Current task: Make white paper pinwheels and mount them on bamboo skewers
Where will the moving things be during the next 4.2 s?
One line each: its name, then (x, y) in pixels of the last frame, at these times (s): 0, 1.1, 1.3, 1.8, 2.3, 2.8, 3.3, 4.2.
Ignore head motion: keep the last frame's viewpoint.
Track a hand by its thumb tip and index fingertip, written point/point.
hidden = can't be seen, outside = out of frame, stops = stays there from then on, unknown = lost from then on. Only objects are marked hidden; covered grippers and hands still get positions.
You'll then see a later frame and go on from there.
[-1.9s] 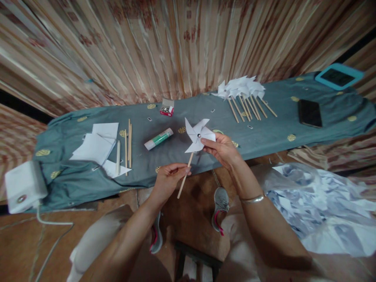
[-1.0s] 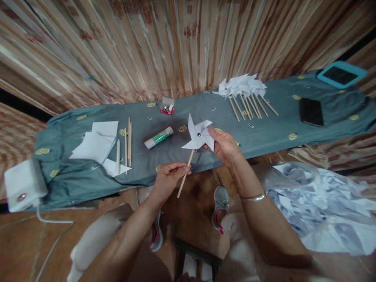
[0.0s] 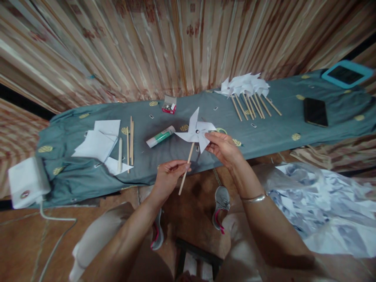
white paper pinwheel on a bamboo skewer: (196, 138) (194, 132) (193, 130) (198, 132) (198, 133) (196, 133) (196, 133) (194, 130)
left hand: (193, 164)/(190, 164) (193, 159)/(190, 160) (192, 156)/(189, 157) (196, 157)/(194, 157) (196, 158)/(195, 158) (195, 158)/(193, 158) (194, 157)/(192, 158) (192, 156)/(191, 156)
right hand: (203, 134)/(206, 138) (197, 135)/(200, 144) (200, 133)/(199, 142) (221, 124)/(221, 124) (210, 121)/(210, 125) (205, 123)/(207, 125) (203, 123)/(205, 125) (200, 125)/(202, 129)

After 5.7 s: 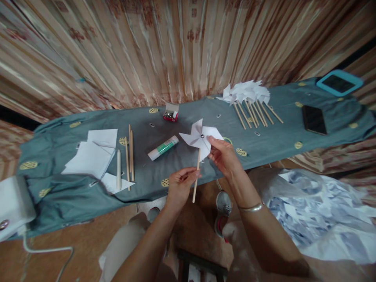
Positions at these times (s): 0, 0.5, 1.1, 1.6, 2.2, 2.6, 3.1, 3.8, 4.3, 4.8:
right hand: (209, 136)/(206, 139) (212, 136)/(208, 136) (206, 141)/(206, 135) (203, 144)/(203, 137) (210, 136)/(211, 141) (207, 139)/(209, 144) (205, 141)/(206, 145) (200, 144)/(201, 150) (205, 142)/(204, 154) (221, 131)/(217, 134)

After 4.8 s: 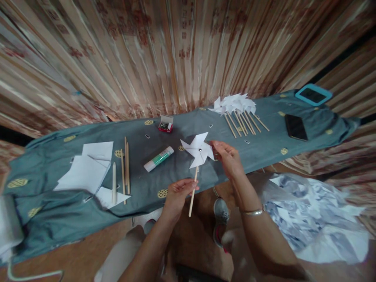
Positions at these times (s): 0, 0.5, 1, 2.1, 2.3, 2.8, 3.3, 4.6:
white paper pinwheel on a bamboo skewer: (199, 155) (200, 154) (196, 152) (191, 151) (191, 152) (188, 152) (167, 151) (217, 108)
left hand: (199, 182)/(197, 182) (200, 181)/(196, 181) (197, 180)/(194, 180) (194, 179)/(192, 178) (194, 179)/(193, 179) (193, 178)/(191, 177) (183, 177)/(183, 175) (187, 182)/(188, 178)
right hand: (213, 142)/(210, 145) (210, 147)/(210, 149) (206, 148)/(207, 152) (198, 155)/(199, 160) (195, 156)/(197, 162) (187, 161)/(194, 169) (172, 168)/(177, 175) (219, 115)/(225, 117)

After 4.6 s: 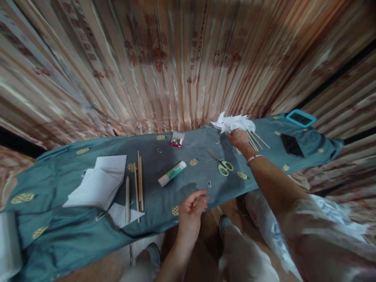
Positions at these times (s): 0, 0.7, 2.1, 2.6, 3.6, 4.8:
white paper square: (92, 190) (92, 190) (92, 190) (92, 190) (95, 189) (103, 188)
left hand: (208, 197)/(206, 193) (210, 197)/(209, 193) (190, 258)/(187, 281) (113, 190)/(111, 185) (113, 190)/(107, 185) (100, 188)/(97, 187)
right hand: (225, 132)/(230, 134) (225, 134)/(231, 135) (199, 170)/(197, 163) stops

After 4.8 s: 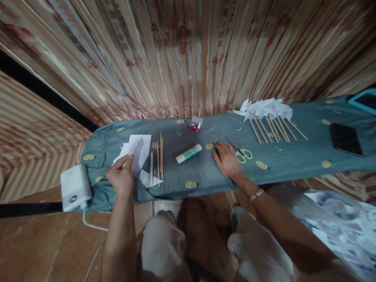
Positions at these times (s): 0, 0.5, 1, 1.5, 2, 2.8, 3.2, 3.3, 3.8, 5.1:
white paper square: (134, 156) (221, 163) (217, 165) (218, 164) (216, 163) (215, 164) (216, 164) (216, 164) (220, 167) (220, 170)
left hand: (132, 156)/(130, 155) (202, 159)/(197, 159) (205, 166)/(200, 161) (207, 174)/(209, 168) (205, 169)/(206, 163) (214, 183)/(219, 172) (215, 184)/(217, 173) (215, 184)/(217, 173) (207, 185)/(207, 172) (208, 179)/(214, 174)
right hand: (214, 153)/(213, 146) (233, 148)/(229, 143) (222, 181)/(211, 173) (219, 172)/(216, 170) (223, 168)/(221, 170) (222, 166)/(220, 169) (221, 166)/(220, 168) (221, 167)/(220, 168) (225, 173)/(225, 168) (221, 180)/(216, 178)

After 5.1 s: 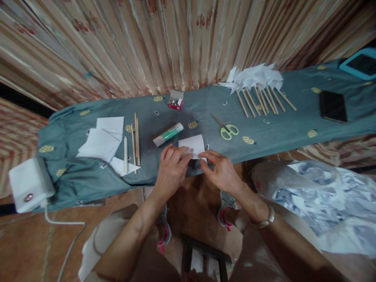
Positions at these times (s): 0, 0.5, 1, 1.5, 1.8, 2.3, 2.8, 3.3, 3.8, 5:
white paper square: (192, 147) (193, 157) (188, 156) (187, 155) (187, 156) (187, 155) (187, 155) (187, 155) (187, 157) (187, 145)
left hand: (187, 161)/(194, 155) (189, 166)/(193, 165) (182, 163)/(183, 164) (189, 174)/(197, 163) (191, 175)/(195, 160) (193, 175)/(194, 159) (192, 175)/(194, 159) (190, 174)/(194, 159) (172, 182)/(176, 167) (185, 150)/(186, 160)
right hand: (202, 161)/(197, 159) (208, 162)/(197, 157) (198, 155)/(195, 156) (196, 153)/(194, 152) (195, 153)/(193, 152) (195, 152)/(194, 150) (195, 151)/(194, 150) (196, 156)/(196, 142) (206, 151)/(204, 144) (203, 146)/(201, 146)

